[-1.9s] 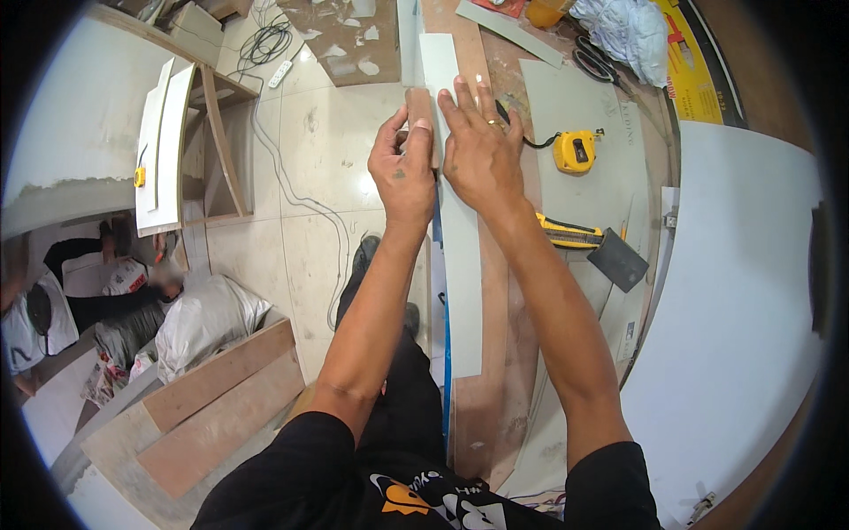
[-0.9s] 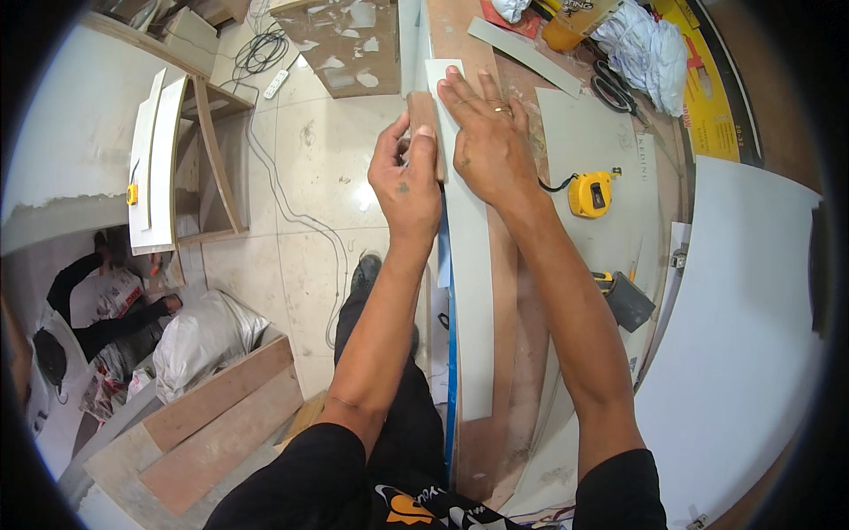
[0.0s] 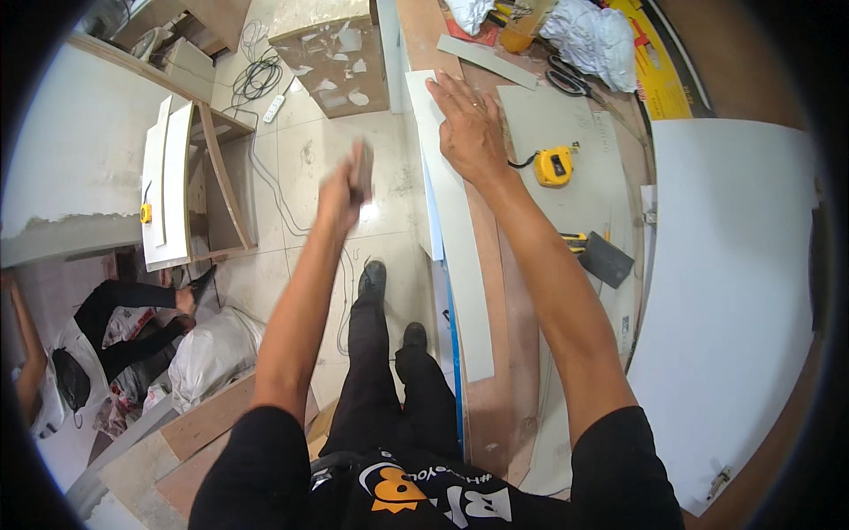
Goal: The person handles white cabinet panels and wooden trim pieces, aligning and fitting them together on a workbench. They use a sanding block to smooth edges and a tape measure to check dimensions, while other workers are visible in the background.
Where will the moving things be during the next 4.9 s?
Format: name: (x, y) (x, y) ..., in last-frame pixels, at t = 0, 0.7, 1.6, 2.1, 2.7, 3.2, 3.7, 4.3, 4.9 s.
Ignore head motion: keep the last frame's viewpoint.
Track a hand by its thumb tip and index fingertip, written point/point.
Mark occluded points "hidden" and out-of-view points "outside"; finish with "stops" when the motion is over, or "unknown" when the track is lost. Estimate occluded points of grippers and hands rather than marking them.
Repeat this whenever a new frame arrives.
long white laminate strip: (455, 219) (457, 214) (462, 248) (459, 245) (455, 233) (462, 232) (477, 212) (567, 250) (561, 279)
small wooden hand plane: (361, 172) (371, 358) (363, 367) (365, 377) (372, 365) (372, 361) (373, 365) (371, 361) (362, 369)
left hand: (345, 159)/(360, 158) (369, 348)/(380, 356) (355, 360)/(369, 359) (366, 374)/(366, 371) (376, 375)/(365, 344) (376, 375)/(360, 343) (375, 376)/(360, 347) (371, 375)/(356, 346) (361, 389)/(364, 363)
right hand: (447, 119)/(434, 86) (450, 342)/(494, 309) (479, 351)/(515, 324) (457, 360)/(494, 335) (462, 359)/(496, 335) (469, 357)/(492, 338) (502, 326)/(502, 318) (578, 352)/(593, 342) (609, 361)/(624, 357)

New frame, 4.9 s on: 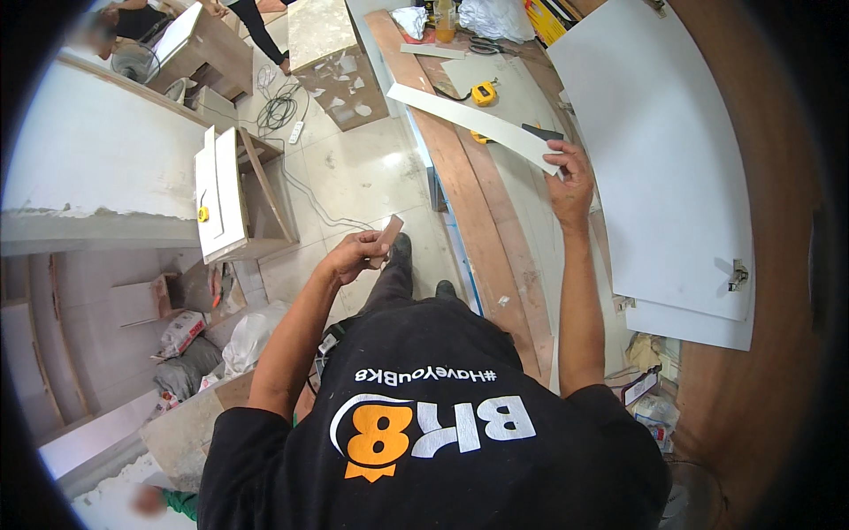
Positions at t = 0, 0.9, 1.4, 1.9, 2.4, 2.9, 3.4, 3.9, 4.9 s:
long white laminate strip: (478, 122) (477, 141) (466, 147) (462, 145) (456, 173) (442, 131) (447, 154) (445, 149) (423, 122)
small wooden hand plane: (387, 237) (386, 235) (388, 247) (404, 273) (397, 285) (408, 285) (427, 268) (436, 268) (431, 231)
left hand: (388, 247)/(389, 239) (389, 242)/(391, 238) (391, 256)/(391, 252) (407, 281)/(403, 277) (402, 294)/(399, 288) (413, 292)/(410, 287) (431, 272)/(433, 272) (440, 269)/(443, 269) (434, 232)/(437, 230)
right hand: (546, 174)/(546, 159) (546, 208)/(538, 196) (473, 246)/(476, 232) (474, 224)/(479, 205) (480, 260)/(484, 242) (463, 204)/(465, 189) (474, 235)/(475, 222) (475, 225)/(477, 214) (451, 183)/(455, 171)

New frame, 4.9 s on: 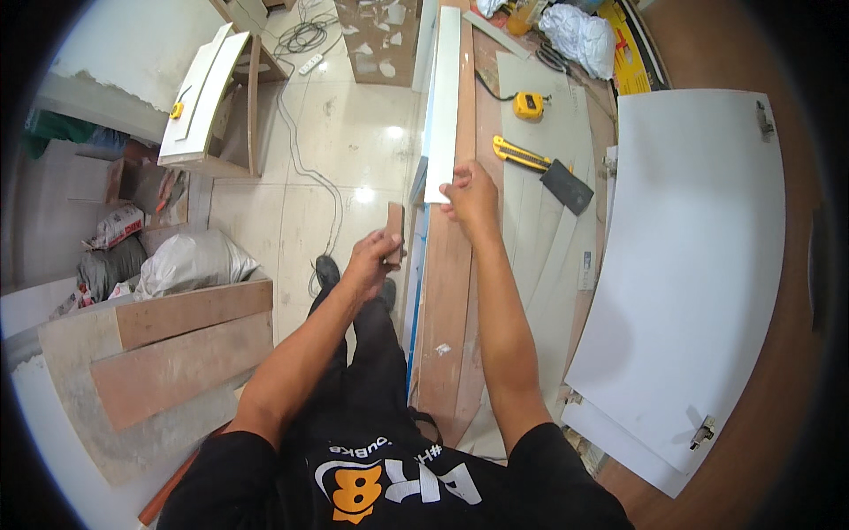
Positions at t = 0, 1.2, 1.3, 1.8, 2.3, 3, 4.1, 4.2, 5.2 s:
long white laminate strip: (444, 102) (437, 122) (437, 120) (437, 115) (443, 102) (440, 100) (441, 115) (441, 116) (442, 99)
small wooden hand plane: (394, 232) (425, 190) (426, 184) (422, 165) (424, 120) (424, 104) (426, 63) (426, 62) (370, 236)
left hand: (397, 235)/(402, 233) (414, 216)/(405, 194) (414, 213)/(404, 191) (417, 207)/(407, 186) (423, 145)/(416, 131) (424, 146)/(415, 131) (428, 84)/(421, 78) (428, 84)/(421, 78) (360, 239)/(362, 251)
right hand: (443, 187)/(454, 174) (437, 143)/(449, 117) (438, 143)/(450, 118) (439, 146)/(444, 119) (444, 142)/(445, 120) (446, 108)/(446, 84) (445, 84)/(448, 61) (446, 84)/(448, 60) (469, 66)/(474, 47)

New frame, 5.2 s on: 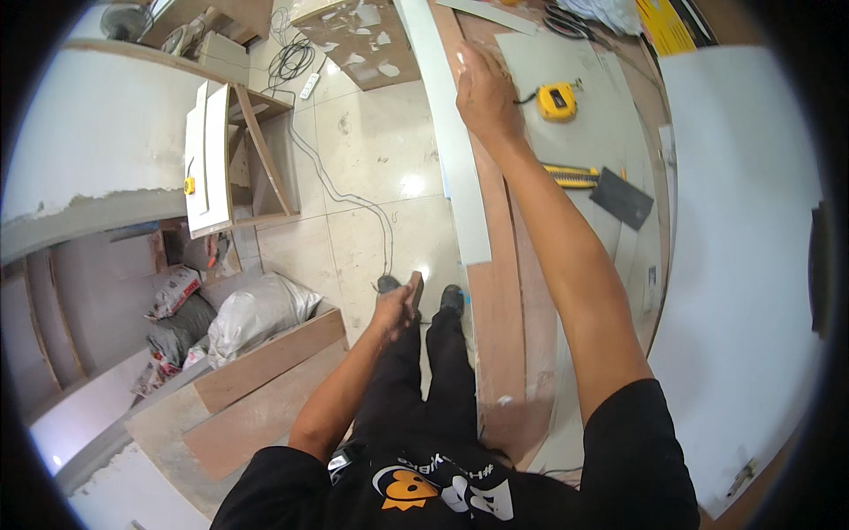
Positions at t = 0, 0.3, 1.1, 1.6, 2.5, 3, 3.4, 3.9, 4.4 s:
long white laminate strip: (448, 122) (446, 118) (446, 118) (446, 118) (446, 118) (295, 229) (387, 168) (354, 336) (345, 391)
small wooden hand plane: (413, 295) (460, 353) (574, 315) (566, 318) hidden hidden (580, 322) stops
left hand: (408, 282)/(414, 292) (454, 373)/(446, 319) (558, 332)/(569, 270) (552, 335)/(569, 306) (291, 369)/(281, 348) (290, 255)/(307, 248) (302, 316)/(300, 284) (283, 375)/(282, 371) (311, 385)/(334, 334)
right hand: (466, 71)/(463, 43) (520, 229)/(516, 194) (650, 369)/(656, 357) (578, 317)/(603, 288) (499, 161)/(508, 130) (325, 332)/(330, 271) (294, 318)/(304, 277) (543, 214)/(486, 176) (405, 434)/(403, 422)

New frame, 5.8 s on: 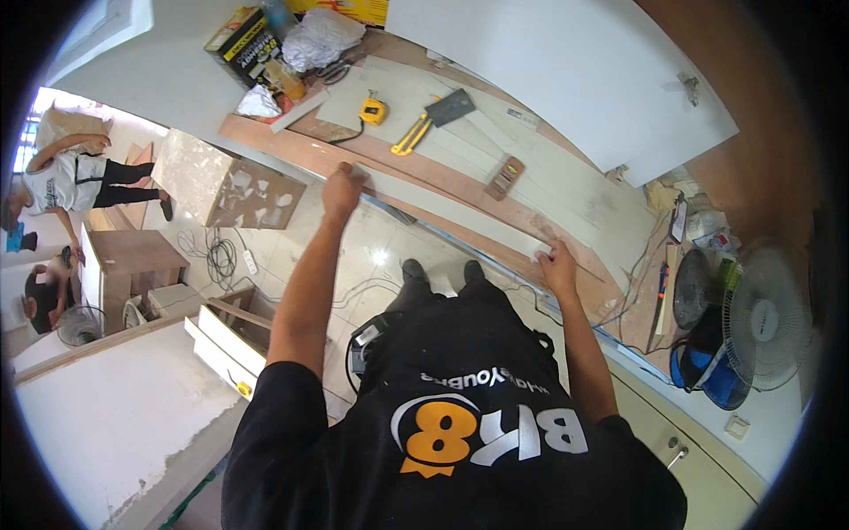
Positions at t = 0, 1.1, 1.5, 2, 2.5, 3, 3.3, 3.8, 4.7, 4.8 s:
bottle of yellow glue: (285, 81) (283, 84) (287, 74) (421, 223) (496, 300) (535, 268) (570, 269) (569, 267) (461, 210) (482, 228)
left hand: (364, 175)/(350, 168) (288, 71)/(279, 73) (284, 65)/(274, 62) (412, 245)/(404, 204) (418, 285)/(442, 260) (496, 243)/(481, 233) (529, 249)/(518, 236) (527, 254)/(520, 231) (442, 201)/(431, 189) (455, 214)/(441, 198)
right hand: (538, 256)/(548, 247) (543, 372)/(538, 363) (533, 372)/(535, 362) (423, 286)/(429, 258) (453, 307)/(445, 311) (533, 260)/(543, 238) (529, 262)/(536, 246) stops

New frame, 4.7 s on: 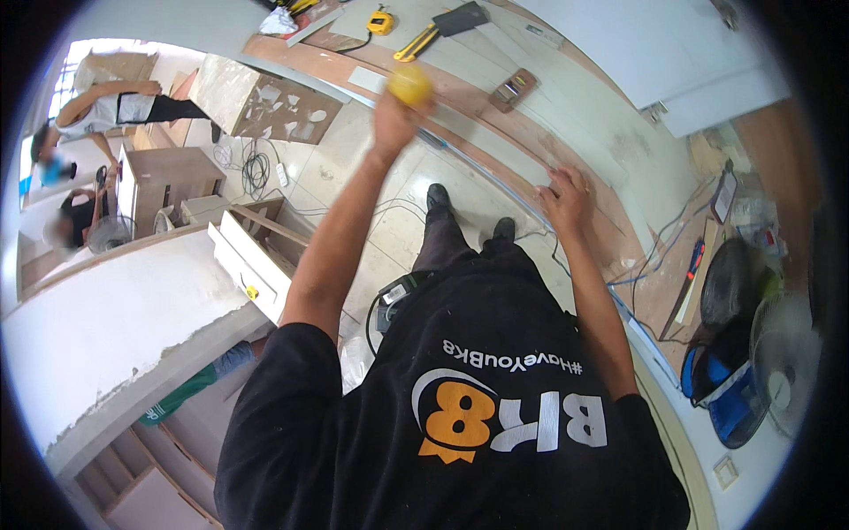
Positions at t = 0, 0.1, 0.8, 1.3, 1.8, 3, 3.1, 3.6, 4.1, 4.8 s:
long white laminate strip: (460, 126) (464, 130) (448, 116) (446, 117) (444, 120) (451, 120) (451, 119) (452, 123) stops
bottle of yellow glue: (410, 89) (443, 114) (343, 59) (332, 62) (319, 70) (332, 57) (357, 71) (386, 95) (378, 91) (398, 88)
left hand: (432, 102)/(422, 89) (447, 118)/(433, 101) (370, 66)/(357, 56) (356, 68)/(343, 59) (340, 72)/(328, 66) (362, 62)/(352, 55) (377, 76)/(366, 66) (397, 97)/(387, 87) (396, 101)/(389, 89) (427, 99)/(422, 89)

